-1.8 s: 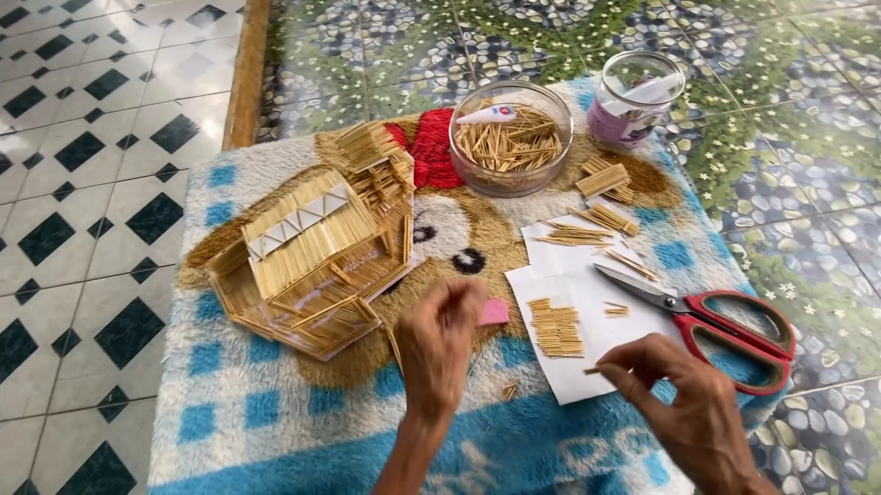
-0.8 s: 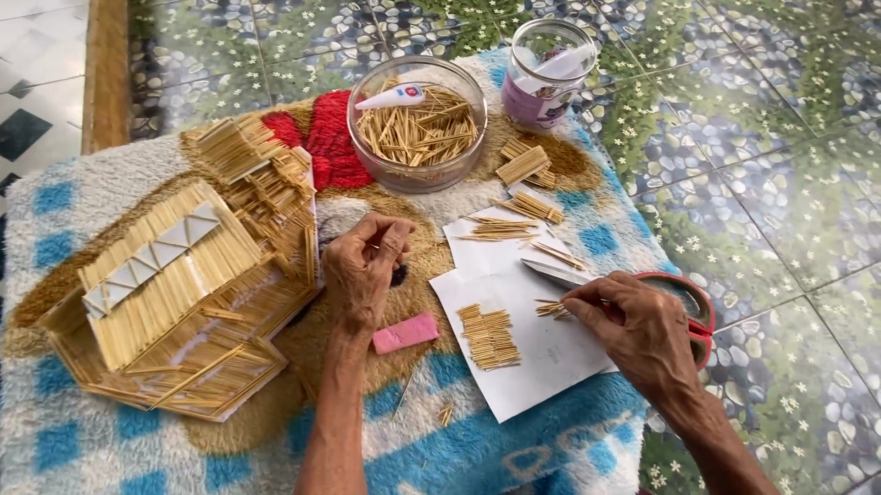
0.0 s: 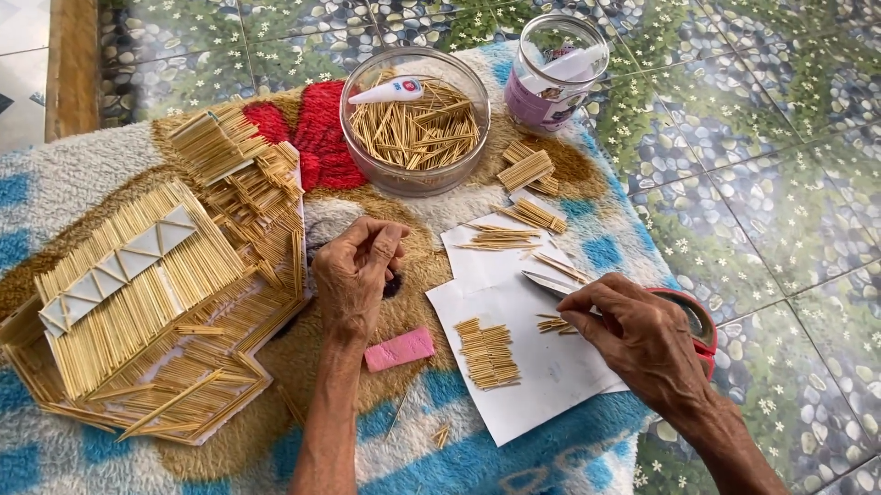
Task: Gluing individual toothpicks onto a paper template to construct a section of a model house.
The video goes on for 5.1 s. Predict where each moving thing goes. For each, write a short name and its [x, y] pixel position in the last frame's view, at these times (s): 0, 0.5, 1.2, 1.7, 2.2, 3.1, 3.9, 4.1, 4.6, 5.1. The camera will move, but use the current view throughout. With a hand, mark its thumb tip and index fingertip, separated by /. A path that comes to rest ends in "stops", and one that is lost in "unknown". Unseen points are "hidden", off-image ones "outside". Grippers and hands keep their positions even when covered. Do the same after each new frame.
pink rectangular block: [399, 349] [399, 349] [399, 349] [399, 349] [388, 351] [378, 344] stops
left hand: [394, 226]/[407, 233] [392, 228]/[403, 235] [389, 230]/[406, 230] [407, 307]/[410, 311] [391, 368]/[376, 331] [496, 404]/[495, 356] stops
right hand: [568, 315]/[562, 309] [546, 321]/[541, 309] [551, 312]/[535, 298] [535, 323]/[497, 320] [534, 322]/[493, 322] [550, 320]/[496, 323] [530, 318]/[493, 315] [506, 322]/[498, 314] [522, 320]/[524, 317] [524, 309]/[520, 312]

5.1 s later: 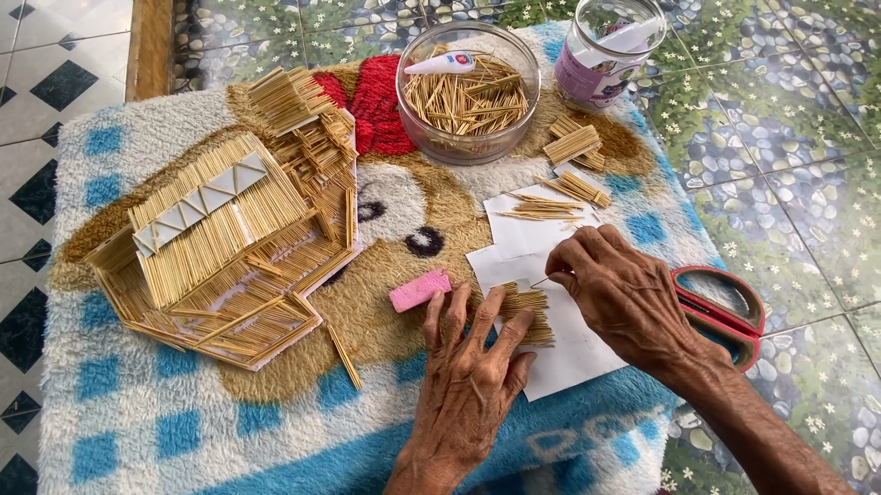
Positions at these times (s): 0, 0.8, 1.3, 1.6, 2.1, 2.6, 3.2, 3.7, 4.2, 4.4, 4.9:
short toothpick piece: [540, 282] [532, 286] [527, 284] [524, 284] [522, 285] [523, 285] hidden hidden hidden hidden hidden
left hand: [528, 349]/[530, 309] [531, 351]/[531, 311] [531, 351]/[527, 307] [530, 350]/[528, 305] [529, 350]/[527, 304] [527, 347]/[529, 304] [532, 351]/[529, 304] [530, 351]/[525, 301] [530, 349]/[518, 296] [533, 350]/[518, 291] [544, 342]/[520, 284]
right hand: [563, 269]/[559, 273] [558, 280]/[554, 283] [543, 279]/[546, 278] [542, 281]/[545, 280] [537, 283]/[544, 279] [538, 274]/[549, 279] [552, 278]/[542, 282] stops

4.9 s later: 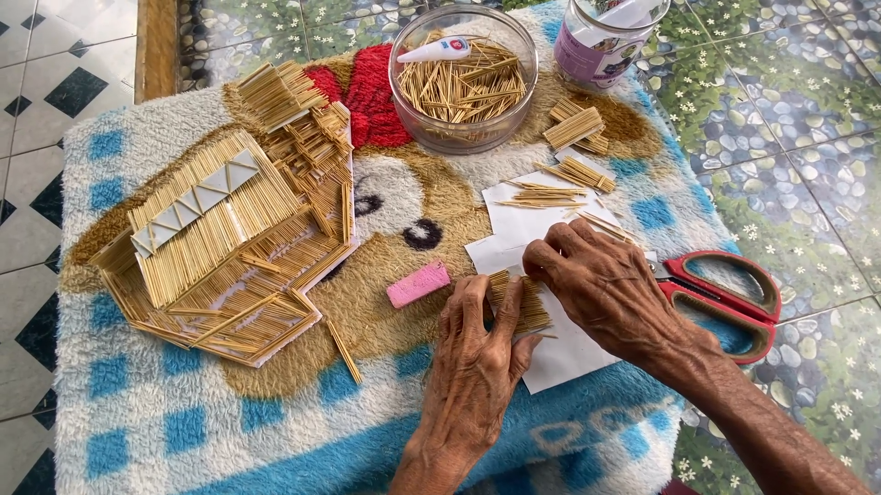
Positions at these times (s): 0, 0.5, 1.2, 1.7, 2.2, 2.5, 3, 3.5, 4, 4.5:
short toothpick piece: hidden hidden hidden hidden hidden [575, 263] [547, 262] [516, 273] [504, 276] hidden
left hand: [541, 334]/[515, 275] [539, 326]/[517, 272] [536, 326]/[518, 273] [529, 325]/[516, 274] [525, 323]/[515, 274] [528, 322]/[514, 270] [522, 318]/[514, 273] [520, 318]/[510, 275] [506, 324]/[506, 271] [518, 321]/[506, 272]
right hand: [547, 269]/[543, 273] [570, 249]/[565, 244] [587, 268]/[591, 271] [587, 257]/[591, 253] [587, 271]/[576, 259] [596, 269]/[580, 232] [557, 260]/[558, 257] [532, 270]/[528, 271] [523, 269]/[521, 277] [529, 265]/[520, 276]

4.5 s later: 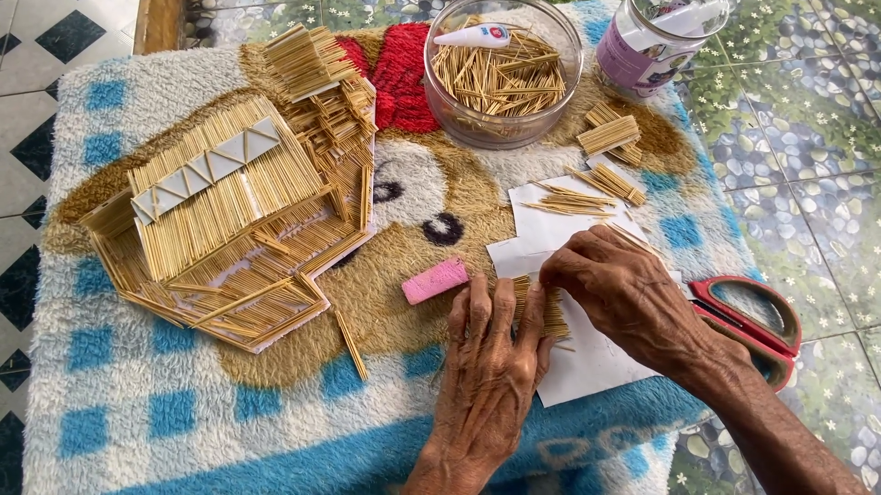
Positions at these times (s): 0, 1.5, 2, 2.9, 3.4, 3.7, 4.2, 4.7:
short toothpick piece: hidden [541, 279] [525, 281] [522, 279] [522, 279] [522, 279] hidden hidden
left hand: [545, 332]/[539, 279] [545, 330]/[535, 284] [543, 329]/[535, 282] [553, 334]/[538, 278] [543, 330]/[537, 281] [556, 331]/[536, 278] [554, 318]/[542, 279] [540, 291]/[541, 283]
right hand: [560, 273]/[548, 284] [553, 272]/[540, 262] [549, 277]/[539, 262] [547, 271]/[533, 258] [548, 276]/[532, 257] [548, 274]/[529, 255] [551, 281]/[534, 263] [551, 305]/[543, 266]

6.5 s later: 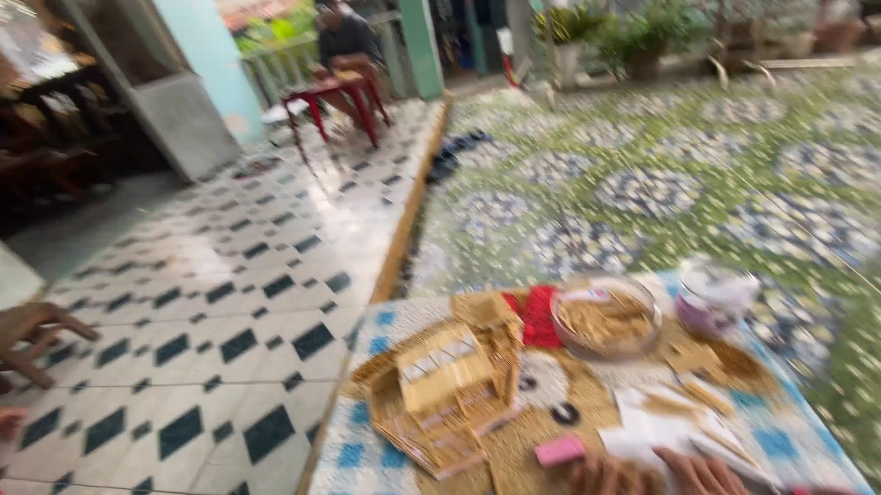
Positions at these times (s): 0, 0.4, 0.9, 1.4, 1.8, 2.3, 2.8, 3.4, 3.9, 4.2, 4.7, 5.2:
short toothpick piece: hidden hidden [694, 437] [692, 437] [680, 428] [664, 416] [628, 420] [615, 419] stops
left hand: [642, 478]/[637, 485] [633, 475]/[633, 439] [630, 455]/[625, 417] [628, 455]/[625, 414] [624, 450]/[622, 416] [624, 449]/[620, 416] [612, 450]/[615, 414] [611, 452]/[613, 414] [612, 452]/[615, 414] [621, 449]/[614, 412] [615, 459]/[617, 412] [614, 463]/[617, 413]
right hand: outside/[667, 463] [758, 450]/[759, 459] [705, 435]/[700, 434] [698, 431]/[700, 431] [671, 421]/[667, 412] [671, 415]/[668, 412] [643, 417]/[637, 418] [628, 418]/[630, 422] [631, 418]/[630, 422] [637, 421]/[630, 422] stops

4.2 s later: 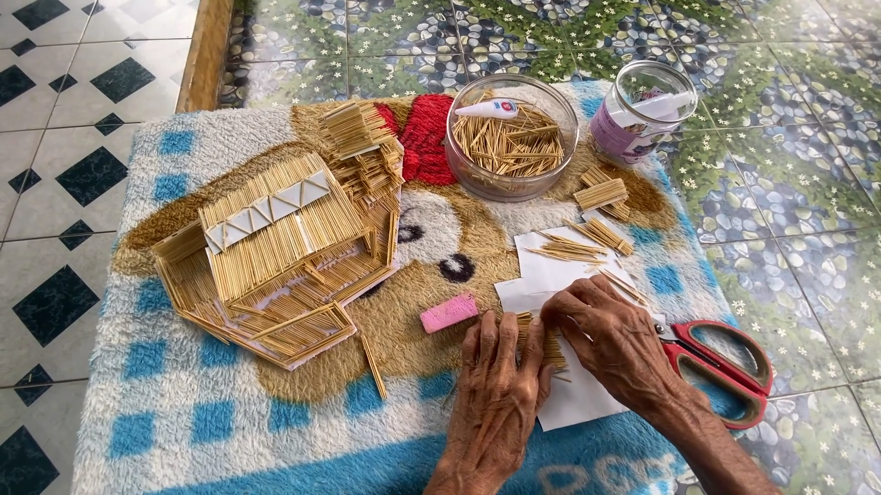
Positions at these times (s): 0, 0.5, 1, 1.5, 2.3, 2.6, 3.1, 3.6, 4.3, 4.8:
short toothpick piece: hidden hidden hidden hidden hidden hidden [585, 318] [541, 311] stops
left hand: [543, 361]/[537, 316] [531, 368]/[541, 315] [529, 372]/[540, 316] [543, 365]/[540, 322] [544, 363]/[542, 316] [544, 363]/[542, 318] [544, 363]/[542, 318] [543, 360]/[535, 320] stops
right hand: [556, 317]/[549, 318] [558, 314]/[550, 315] [560, 319]/[550, 318] [623, 307]/[615, 301] [612, 316]/[612, 315] [613, 307]/[604, 294] [597, 318]/[594, 312] [559, 310]/[555, 311] [565, 313]/[550, 315] [557, 310]/[547, 312]

